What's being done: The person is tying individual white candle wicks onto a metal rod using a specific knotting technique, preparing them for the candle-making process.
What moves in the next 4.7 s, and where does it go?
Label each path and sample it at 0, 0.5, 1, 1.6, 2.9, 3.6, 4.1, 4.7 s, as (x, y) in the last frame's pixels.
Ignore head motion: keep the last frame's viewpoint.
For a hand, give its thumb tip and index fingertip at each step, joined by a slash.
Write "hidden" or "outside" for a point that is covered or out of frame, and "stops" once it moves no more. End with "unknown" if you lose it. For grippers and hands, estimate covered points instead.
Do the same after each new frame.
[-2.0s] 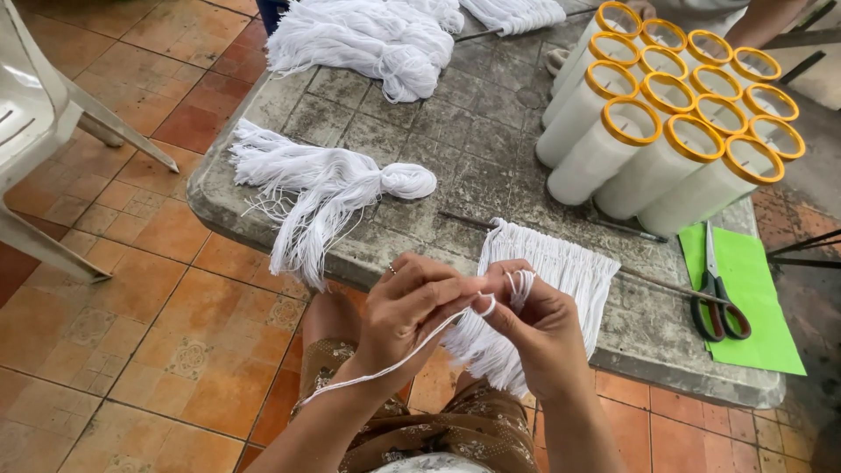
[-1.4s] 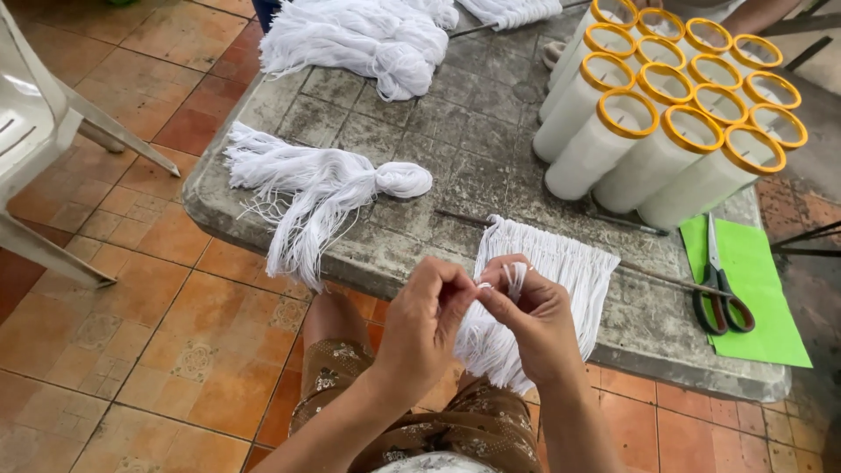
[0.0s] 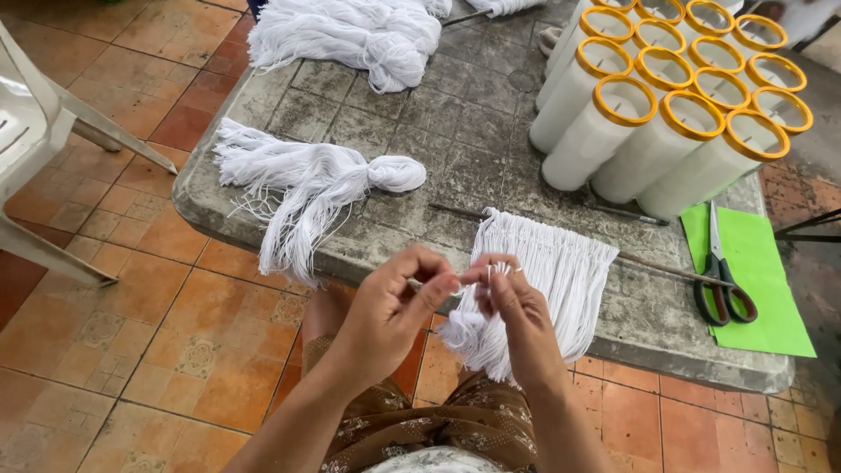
bunch of knotted white wicks: (473, 313) (477, 293) (485, 289) (488, 292) (475, 293) (450, 307) (452, 308) (463, 313)
left hand: (451, 288)/(451, 297) (464, 285)/(462, 299) (465, 297)/(461, 286) (465, 287)/(461, 292) (438, 268)/(438, 269) (432, 284)/(439, 289) (417, 277)/(422, 266) (425, 298)/(426, 285)
right hand: (499, 285)/(467, 290) (480, 285)/(456, 278) (463, 282)/(458, 275) (468, 283)/(469, 275) (463, 299)/(458, 299) (479, 277)/(451, 278) (482, 279)/(478, 287) (496, 274)/(476, 283)

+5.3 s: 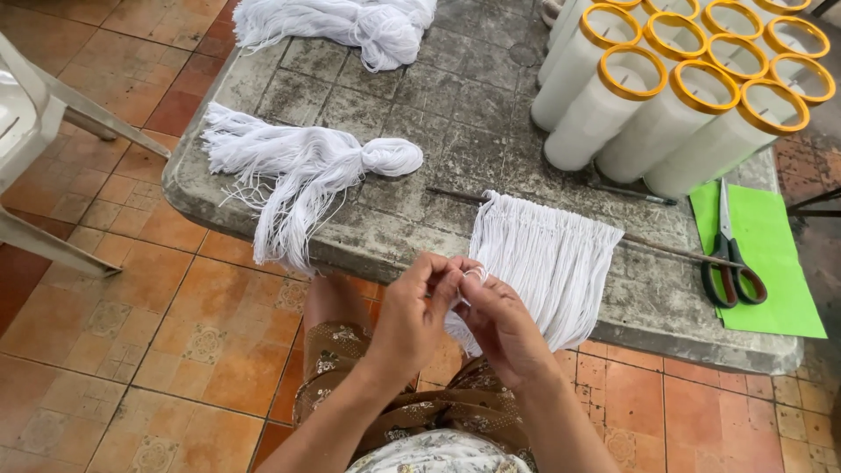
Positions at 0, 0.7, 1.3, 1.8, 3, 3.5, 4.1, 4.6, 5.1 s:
bunch of knotted white wicks: (468, 289) (535, 313) (539, 330) (472, 313) (422, 257) (500, 339) (589, 272) (485, 286) (483, 284)
single white wick strand: hidden hidden hidden hidden (366, 210) (434, 326) (457, 225) (388, 227) (383, 224)
left hand: (456, 273)/(463, 286) (481, 244)/(484, 231) (542, 305)/(546, 309) (472, 281)/(473, 280) (343, 207)/(346, 194) (418, 221)/(449, 208) (367, 224)/(383, 203) (374, 222)/(365, 219) (366, 224)/(354, 224)
right hand: (468, 282)/(466, 304) (588, 270)/(569, 282) (559, 298)/(535, 331) (464, 305)/(458, 337) (389, 237)/(386, 234) (434, 268)/(455, 262) (563, 222)/(575, 204) (380, 234)/(389, 224) (378, 230)/(389, 224)

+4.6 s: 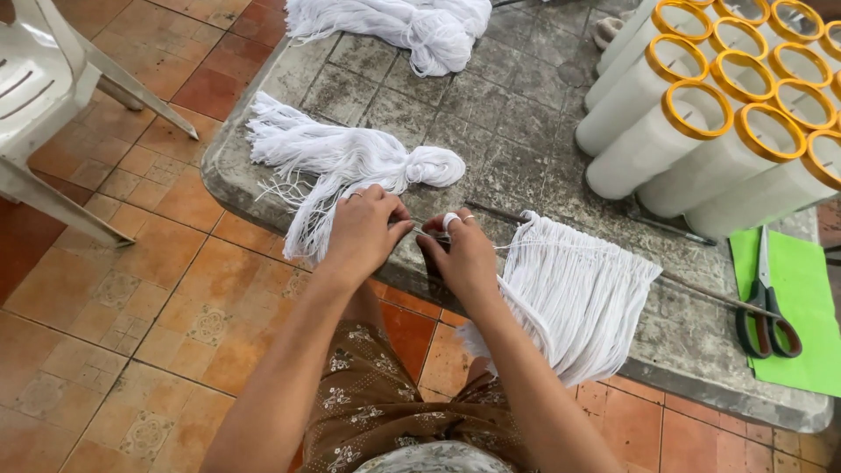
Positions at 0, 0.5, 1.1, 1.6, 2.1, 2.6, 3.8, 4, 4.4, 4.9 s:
bunch of knotted white wicks: (520, 305) (521, 303) (608, 275) (514, 259) (554, 302) (567, 292) (539, 298) (546, 293) (538, 302) (545, 306)
single white wick strand: (427, 234) (422, 230) (503, 231) (477, 261) (434, 305) (471, 319) (512, 301) (529, 301) (515, 304) (514, 295)
left hand: (413, 227)/(404, 223) (404, 228)/(392, 227) (427, 247)/(448, 263) (473, 260)/(474, 256) (488, 305)/(498, 287) (548, 411)/(533, 397) (507, 315)/(497, 300) (541, 326)/(516, 312) (516, 292)/(509, 285) (503, 293)/(498, 292)
right hand: (419, 240)/(428, 230) (418, 236)/(429, 231) (585, 205)/(599, 206) (475, 274)/(483, 263) (506, 312)/(510, 300) (532, 290)/(533, 292) (537, 289)/(527, 292) (539, 291)/(528, 289) (514, 303)/(508, 303) (517, 309)/(517, 311)

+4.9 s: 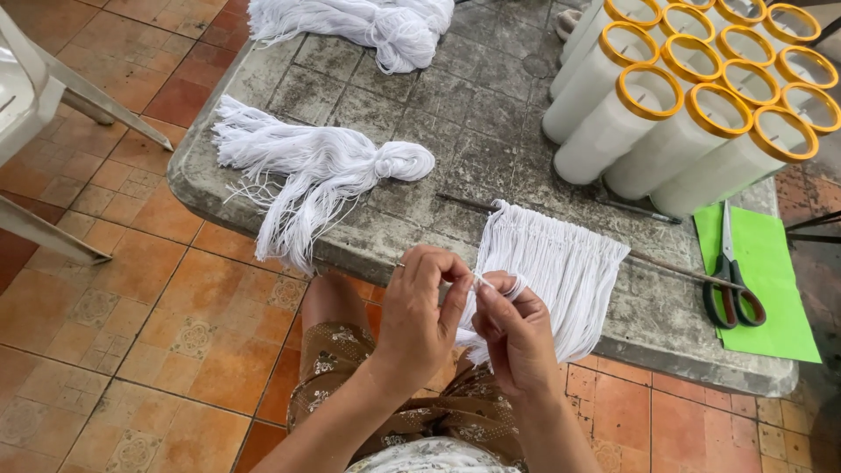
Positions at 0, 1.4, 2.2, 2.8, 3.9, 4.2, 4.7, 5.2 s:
bunch of knotted white wicks: (510, 289) (510, 299) (506, 291) (495, 308) (470, 309) (469, 308) (464, 282) (445, 277)
single white wick strand: (478, 280) (452, 274) (471, 279) (465, 264) (455, 299) (458, 300) (418, 310) hidden
left hand: (465, 279)/(461, 278) (427, 263)/(428, 268) (478, 296)/(469, 279) (460, 285)/(469, 289) (461, 296)/(461, 305) (467, 296)/(471, 301) (394, 182)/(398, 154) (384, 211)/(377, 161)
right hand: (483, 294)/(484, 297) (483, 290)/(475, 289) (474, 295)/(468, 280) (462, 311)/(457, 299) (497, 269)/(480, 286) (493, 268)/(485, 283) (487, 238)/(464, 255) (410, 221)/(415, 204)

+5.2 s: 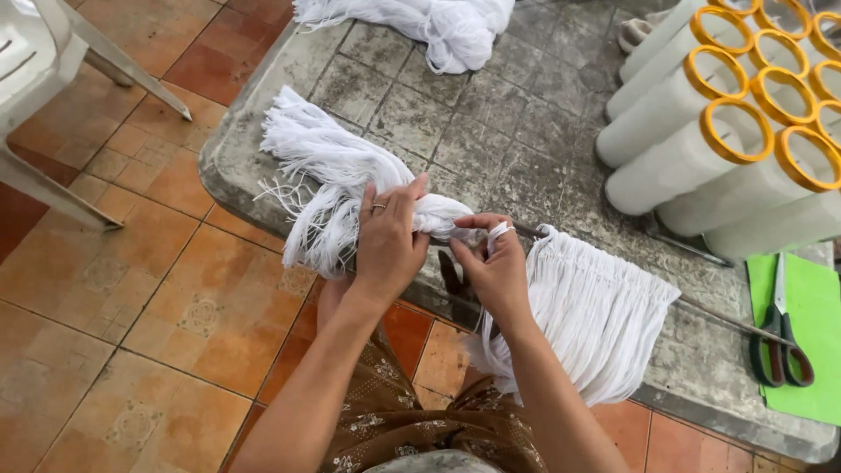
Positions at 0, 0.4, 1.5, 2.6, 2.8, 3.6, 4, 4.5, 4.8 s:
bunch of knotted white wicks: (486, 309) (478, 302) (583, 459) (521, 291) (528, 288) (528, 321) (609, 363) (548, 307) (540, 297)
single white wick strand: hidden hidden hidden (473, 291) (482, 299) (485, 309) (538, 287) (512, 313) (501, 312)
left hand: (425, 229)/(426, 176) (420, 230)/(423, 180) (424, 224)/(434, 170) (484, 264)/(485, 243) (470, 310)/(473, 316) (499, 334)/(489, 341) (432, 293)/(435, 293) (512, 321)/(512, 313) (478, 332)/(483, 330)
right hand: (453, 244)/(460, 227) (449, 243)/(453, 238) (572, 424)/(579, 428) (476, 293)/(479, 283) (485, 287)/(490, 284) (486, 313)/(485, 331) (662, 288)/(669, 299) (510, 321)/(516, 312) (507, 314)/(511, 306)

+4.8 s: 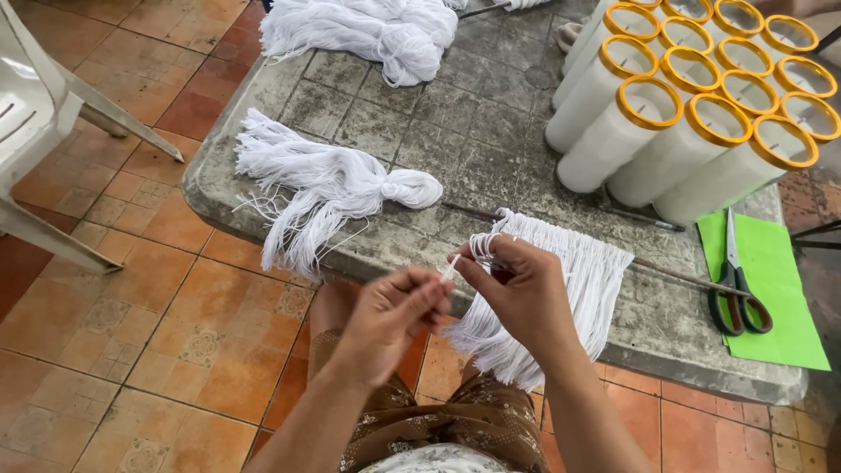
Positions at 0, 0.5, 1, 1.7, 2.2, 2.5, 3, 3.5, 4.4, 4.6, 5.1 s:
bunch of knotted white wicks: (481, 250) (516, 289) (535, 276) (514, 282) (503, 279) (495, 288) (511, 283) (546, 311) (620, 313) (627, 314) (674, 340)
single white wick strand: (451, 268) (454, 292) (479, 289) (495, 285) (487, 288) (471, 291) (483, 285) hidden hidden hidden hidden
left hand: (433, 288)/(439, 287) (460, 296)/(471, 292) (487, 326)/(480, 325) (489, 285)/(487, 286) (484, 284)/(484, 297) (458, 274)/(451, 273) (479, 290)/(477, 284) (534, 302)/(540, 293) (582, 296)/(551, 316) (578, 292)/(552, 320) (685, 355)/(699, 324)
right hand: (454, 267)/(458, 260) (485, 307)/(491, 312) (504, 288)/(503, 285) (499, 290)/(497, 298) (498, 277)/(489, 295) (487, 287)/(480, 304) (504, 286)/(477, 286) (532, 335)/(515, 319) (685, 331)/(677, 325) (698, 335)/(692, 335) (691, 354)/(677, 348)

